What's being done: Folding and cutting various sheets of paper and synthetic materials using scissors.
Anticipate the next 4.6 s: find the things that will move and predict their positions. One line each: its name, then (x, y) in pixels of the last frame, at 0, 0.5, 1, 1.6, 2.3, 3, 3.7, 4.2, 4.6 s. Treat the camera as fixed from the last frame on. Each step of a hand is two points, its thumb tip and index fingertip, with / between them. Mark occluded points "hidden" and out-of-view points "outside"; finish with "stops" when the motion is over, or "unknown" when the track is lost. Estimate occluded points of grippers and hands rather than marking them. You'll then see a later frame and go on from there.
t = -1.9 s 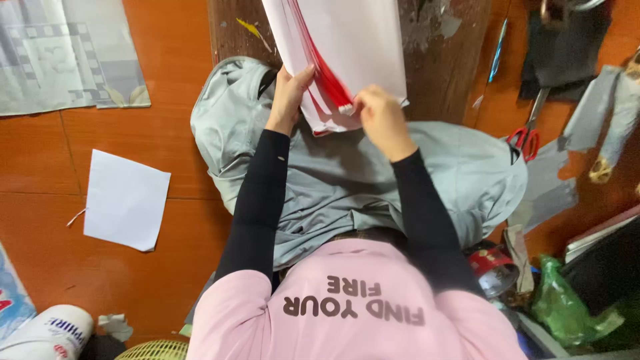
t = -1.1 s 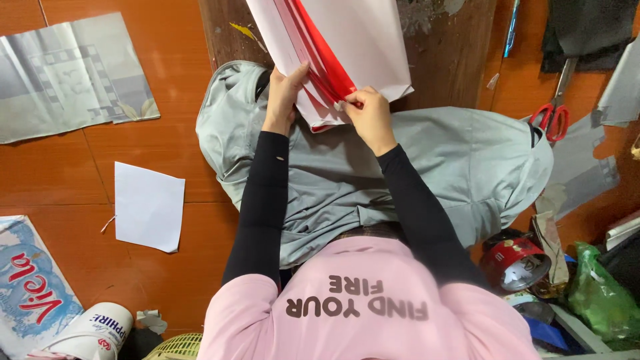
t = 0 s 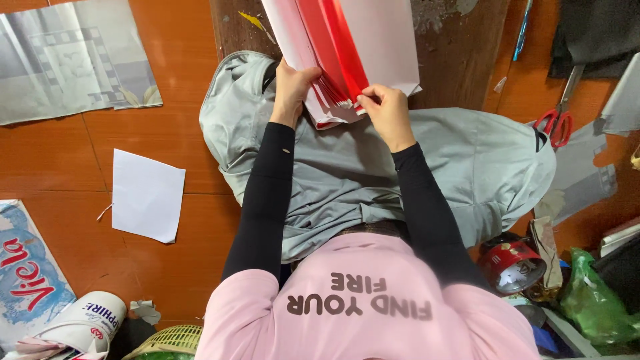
folded bundle of white-backed paper: (305, 45) (304, 46) (302, 48) (300, 50) (302, 46) (295, 1) outside outside outside
large red paper sheets with white backs: (374, 48) (374, 49) (373, 51) (372, 53) (374, 50) outside outside stops
left hand: (317, 69)/(309, 49) (318, 68)/(309, 49) (317, 68)/(307, 47) (316, 70)/(306, 50) (317, 68)/(308, 50) (316, 78)/(305, 57) (314, 78)/(304, 59) (309, 58)/(308, 59) (275, 73)/(260, 45)
right hand: (358, 96)/(359, 94) (357, 92)/(351, 85) (345, 98)/(357, 84) (349, 98)/(343, 85) (348, 100)/(341, 85) (355, 94)/(368, 94) (409, 53)/(412, 42) (372, 77)/(376, 41) (424, 36)/(416, 5)

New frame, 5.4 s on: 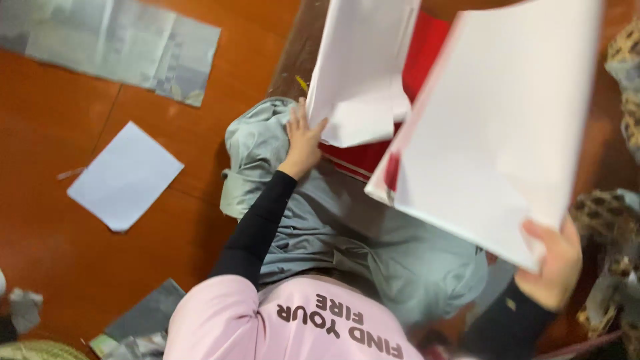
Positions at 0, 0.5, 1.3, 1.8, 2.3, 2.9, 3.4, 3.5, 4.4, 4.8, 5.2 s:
folded bundle of white-backed paper: (495, 130) (372, 129) (147, 176) (82, 215) (73, 210) stops
large red paper sheets with white backs: (380, 75) (394, 100) (394, 100) (394, 100) (394, 100) (401, 118) (416, 114) (418, 111) (397, 79) (368, 62) (360, 67)
left hand: (319, 147)/(328, 115) (335, 161)/(339, 150) (123, 207)/(98, 198) (109, 245)/(65, 260) (302, 127)/(304, 112) (356, 147)/(363, 139) (366, 141)/(385, 129) (368, 142)/(386, 130) (321, 17)/outside (237, 30)/outside (229, 42)/(218, 1)
right hand: (524, 239)/(528, 219) (426, 228)/(422, 202) (301, 227)/(283, 206) (340, 200)/(331, 184) (378, 166)/(377, 159) (377, 145)/(380, 144) (396, 139)/(397, 135) (400, 137)/(395, 135) (357, 129)/(361, 109) (455, 140)/(469, 140) (459, 140)/(481, 150)

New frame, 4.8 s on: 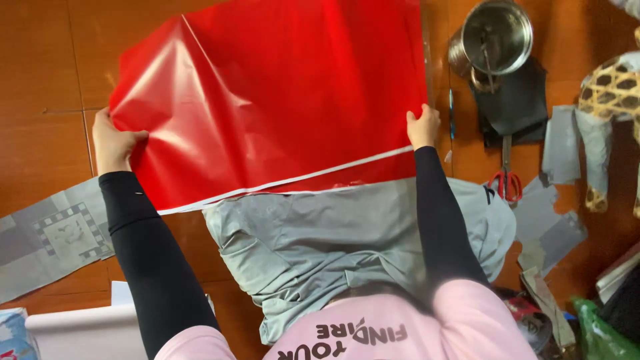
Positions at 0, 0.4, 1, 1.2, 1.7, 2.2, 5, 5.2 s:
large red paper sheets with white backs: (275, 95) (270, 104) (277, 106) (280, 106) (266, 84) (305, 73) (310, 170) (308, 176)
left hand: (150, 130)/(116, 104) (148, 144)/(121, 115) (140, 130)/(117, 116) (133, 118)/(137, 121) (118, 99)/(108, 77) (175, 145)/(168, 136) (313, 236)/(316, 234) (303, 234)/(307, 230)
right hand: (409, 111)/(423, 104) (412, 109)/(441, 107) (411, 104)/(425, 101) (418, 85)/(421, 100) (427, 63)/(426, 37) (448, 136)/(468, 112) (381, 116)/(382, 109) (422, 194)/(399, 175)

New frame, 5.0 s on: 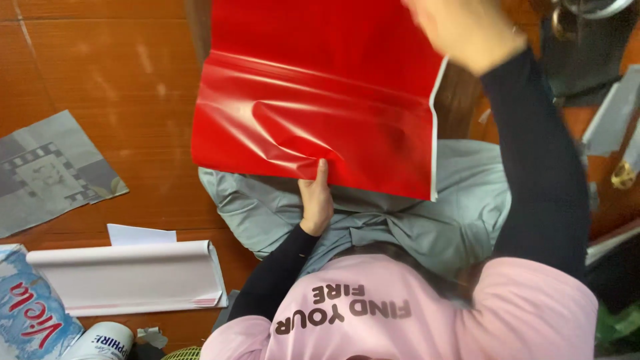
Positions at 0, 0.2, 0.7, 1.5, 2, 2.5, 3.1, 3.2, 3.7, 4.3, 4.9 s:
large red paper sheets with white backs: (325, 75) (334, 90) (356, 95) (325, 37) (349, 36) (364, 35) (350, 42) (347, 43) (346, 45) (354, 37) (339, 39)
left hand: (322, 161)/(326, 159) (312, 157)/(317, 154) (322, 132)/(310, 111) (218, 73)/(208, 63) (236, 86)/(224, 78) (243, 92)/(230, 81) (243, 93)/(231, 81) (242, 94)/(232, 81) (238, 90)/(234, 79) (326, 106)/(326, 77) (325, 104)/(325, 77)
right hand: (415, 13)/(417, 6) (448, 120)/(425, 97) (403, 115)/(395, 115) (423, 99)/(427, 106) (434, 85)/(436, 94) (435, 84)/(448, 71) (432, 83)/(440, 69) (434, 83)/(441, 69) (432, 80)/(438, 61) (433, 80)/(438, 61) (437, 77)/(441, 57)

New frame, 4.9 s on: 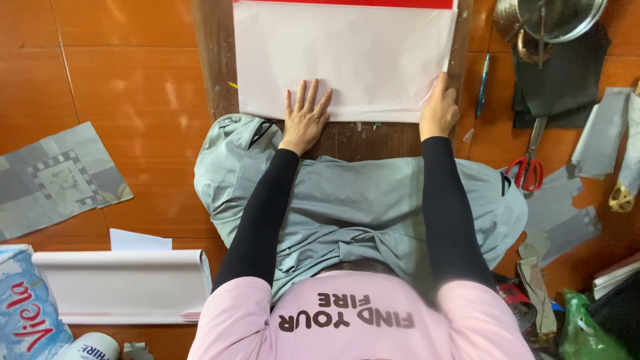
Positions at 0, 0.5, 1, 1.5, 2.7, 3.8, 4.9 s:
large red paper sheets with white backs: (342, 48) (350, 40) (350, 40) (350, 40) (285, 36) (344, 86) (344, 90)
left hand: (329, 114)/(330, 88) (324, 119)/(326, 94) (317, 123)/(288, 85) (313, 125)/(281, 81) (313, 122)/(285, 83) (250, 105)/(254, 96) (253, 114)/(243, 111)
right hand: (438, 91)/(442, 73) (311, 90)/(312, 70) (394, 96)/(407, 69) (444, 32)/(449, 31) outside (434, 108)/(437, 109) (430, 118)/(447, 110)

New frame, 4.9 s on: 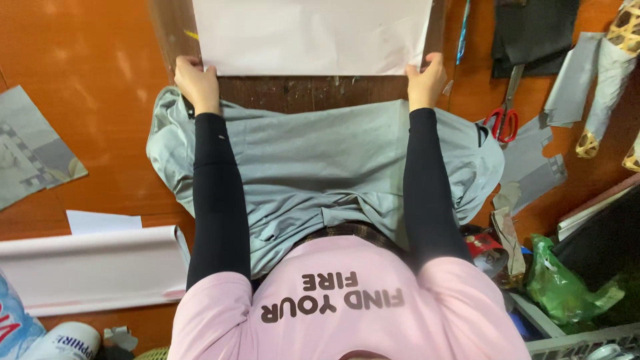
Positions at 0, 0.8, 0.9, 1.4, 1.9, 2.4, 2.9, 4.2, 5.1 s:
large red paper sheets with white backs: (312, 30) (315, 36) (314, 36) (308, 40) (308, 40) (312, 18) (312, 18) (312, 18) (329, 35)
black-handled scissors: hidden hidden hidden hidden hidden hidden (486, 193) (438, 230) (532, 216)
left hand: (209, 66)/(195, 62) (219, 86)/(208, 71) (219, 88)/(208, 73) (207, 77)/(193, 61) outside outside outside (237, 69)/(224, 69) (251, 79)/(252, 66)
right hand: (411, 64)/(430, 53) (406, 86)/(421, 88) (406, 86)/(420, 89) (317, 19)/outside (260, 4)/outside outside outside (439, 231)/(440, 233) (542, 216)/(534, 214)

